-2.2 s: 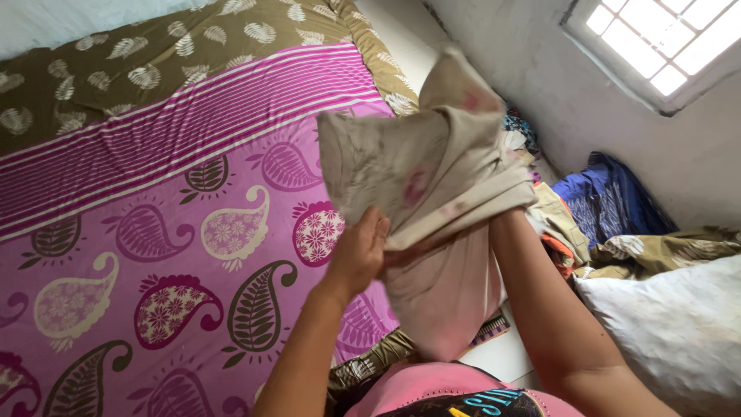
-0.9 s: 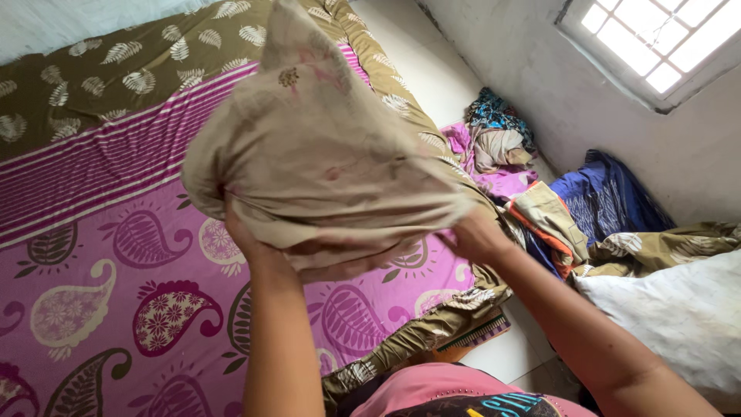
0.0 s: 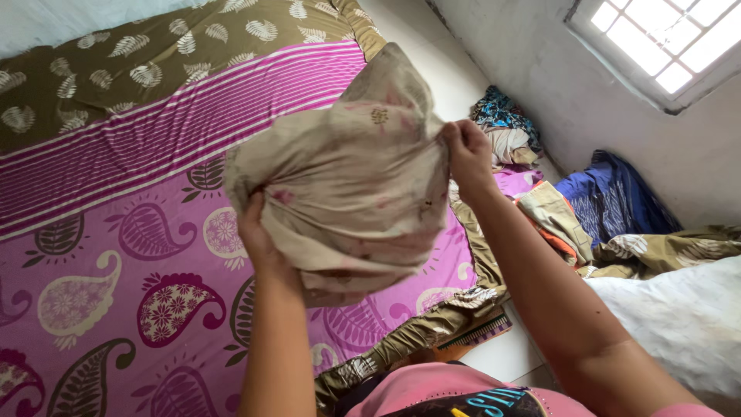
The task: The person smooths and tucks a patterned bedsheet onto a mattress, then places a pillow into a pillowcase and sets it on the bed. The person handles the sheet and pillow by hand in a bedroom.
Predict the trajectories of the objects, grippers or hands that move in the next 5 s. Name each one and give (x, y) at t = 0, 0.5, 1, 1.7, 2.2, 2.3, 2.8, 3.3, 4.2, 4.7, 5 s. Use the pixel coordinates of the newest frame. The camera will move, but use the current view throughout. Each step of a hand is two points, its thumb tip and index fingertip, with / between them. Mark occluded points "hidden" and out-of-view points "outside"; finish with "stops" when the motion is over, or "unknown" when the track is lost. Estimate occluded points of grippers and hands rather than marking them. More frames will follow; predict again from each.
beige pillowcase: (353, 180) (360, 182) (360, 167) (144, 239) (224, 240) (259, 225) (404, 187) (469, 178) (468, 139) (468, 118) (529, 104)
small off-white pillow: (342, 290) (342, 281) (377, 281) (167, 396) (238, 407) (280, 386) (457, 277) (479, 251) (536, 175) (542, 149) (515, 156)
left hand: (257, 194)/(259, 175) (344, 201)/(345, 172) (344, 277)/(306, 238) (198, 312)/(193, 279) (172, 271)/(207, 255) (255, 265)/(259, 249) (348, 229)/(357, 208) (394, 196)/(390, 189) (455, 129)/(458, 131) (522, 129)/(516, 132) (449, 145)/(440, 148)
right hand: (444, 125)/(441, 133) (405, 191)/(422, 139) (390, 132)/(376, 112) (149, 312)/(149, 267) (208, 333)/(214, 324) (256, 333)/(264, 306) (533, 244)/(540, 238) (559, 210)/(535, 211) (668, 117)/(629, 117) (590, 136)/(588, 140) (606, 116)/(615, 117)

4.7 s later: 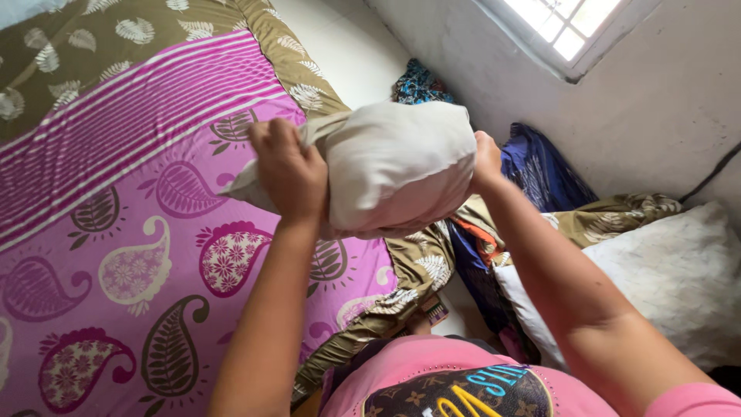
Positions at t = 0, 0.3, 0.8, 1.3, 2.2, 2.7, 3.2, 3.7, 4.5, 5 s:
beige pillowcase: (303, 145) (371, 119) (386, 124) (381, 117) (353, 258) (409, 240) (356, 233) (349, 225) (308, 158) (342, 159)
small off-white pillow: (394, 168) (365, 180) (378, 193) (371, 172) (350, 171) hidden hidden hidden hidden hidden
left hand: (347, 161)/(348, 161) (291, 178)/(286, 179) (322, 189)/(307, 176) (264, 176)/(252, 168) (322, 208)/(328, 181) (402, 233)/(393, 192) (289, 175)/(299, 186) (290, 163)/(298, 152) (248, 175)/(266, 157) (294, 209)/(318, 207)
right hand: (455, 139)/(456, 142) (455, 122)/(466, 121) (444, 139)/(458, 137) (468, 118)/(491, 111) (383, 198)/(383, 198) (369, 207)/(373, 188) (456, 152)/(457, 132) (398, 199)/(388, 168) (454, 135)/(455, 132) (386, 141)/(393, 117)

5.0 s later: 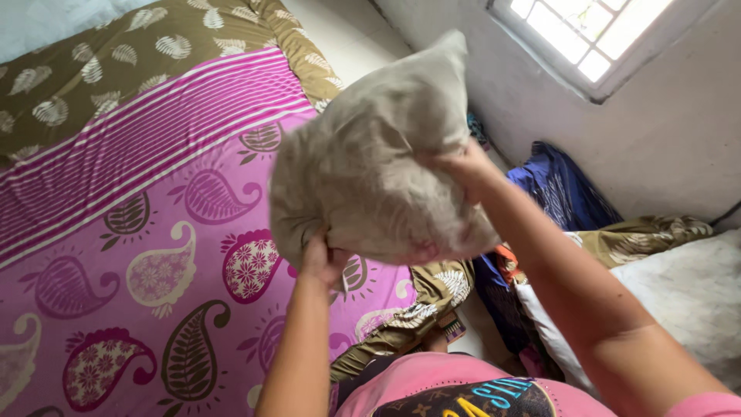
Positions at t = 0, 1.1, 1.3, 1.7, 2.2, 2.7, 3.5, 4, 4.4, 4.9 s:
beige pillowcase: (376, 174) (378, 157) (354, 162) (344, 182) (351, 256) (303, 285) (86, 378) (24, 345) outside outside
left hand: (326, 220)/(349, 219) (333, 181)/(326, 161) (283, 166)/(298, 152) (237, 204)/(253, 188) (298, 345)/(295, 306) (131, 408)/(113, 394) outside outside outside outside
right hand: (424, 157)/(430, 135) (427, 103)/(436, 63) (463, 125)/(478, 121) (417, 222)/(421, 197) (365, 323)/(346, 241) (221, 327)/(224, 297) outside outside outside outside

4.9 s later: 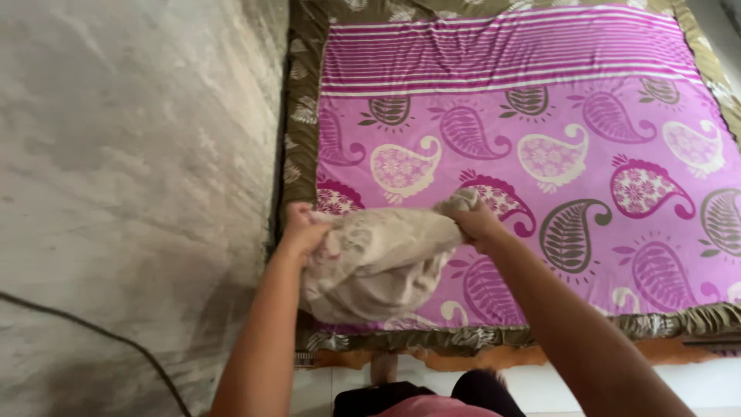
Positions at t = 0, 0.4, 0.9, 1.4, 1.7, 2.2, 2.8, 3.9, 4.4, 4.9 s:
beige pillowcase: (382, 255) (343, 192) (328, 198) (328, 198) (328, 198) (328, 198) hidden hidden hidden hidden
left hand: (337, 225)/(312, 207) (285, 207)/(269, 184) (308, 260)/(270, 233) (439, 232)/(409, 186) (593, 258)/(577, 202) outside outside outside outside outside
right hand: (443, 209)/(451, 199) (407, 201)/(422, 189) (409, 258)/(427, 242) (518, 247)/(535, 233) (673, 290)/(690, 280) outside outside outside outside outside

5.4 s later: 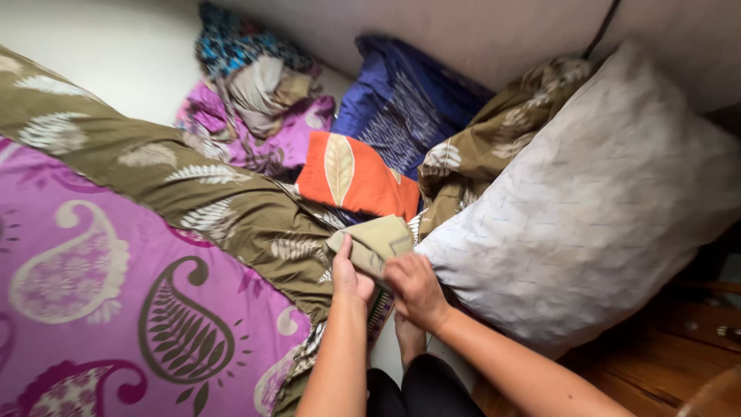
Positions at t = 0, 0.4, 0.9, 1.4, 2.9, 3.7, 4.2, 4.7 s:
khaki and dark gray pillowcase: (376, 243) (377, 245) (207, 392) outside outside outside outside outside
left hand: (346, 232)/(365, 224) (351, 313)/(361, 287) outside outside outside outside outside outside
right hand: (392, 284)/(388, 275) (445, 217)/(410, 231) (207, 411)/(178, 383) outside unknown

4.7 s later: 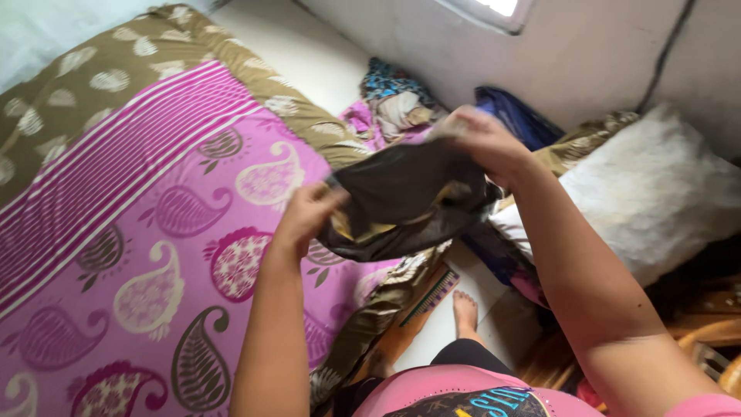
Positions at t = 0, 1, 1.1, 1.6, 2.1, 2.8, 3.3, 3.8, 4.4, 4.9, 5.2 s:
khaki and dark gray pillowcase: (405, 199) (562, 172) (560, 173) (528, 154) (465, 141) (287, 152) (336, 214) (344, 130) (330, 152) (302, 140) (331, 155)
large white pillow: (637, 197) (637, 197) (637, 197) (634, 189) (552, 81) (388, 139) (384, 184) (385, 213) (378, 231) (383, 215) (373, 244)
left hand: (345, 193)/(346, 195) (534, 134)/(554, 135) (530, 135)/(550, 135) (489, 121)/(506, 119) (435, 81)/(454, 85) (368, 123)/(357, 102) (350, 192)/(357, 185) (352, 123)/(346, 123) (298, 184)/(295, 169) (307, 155)/(312, 147) (352, 170)/(363, 156)
right hand: (449, 140)/(445, 131) (627, 217)/(670, 239) (624, 224)/(671, 252) (627, 189)/(638, 184) (622, 130)/(617, 100) (460, 107)/(481, 72) (385, 146)/(389, 124) (383, 156)/(373, 151) (372, 156)/(364, 146) (412, 152)/(389, 151) (355, 177)/(344, 163)

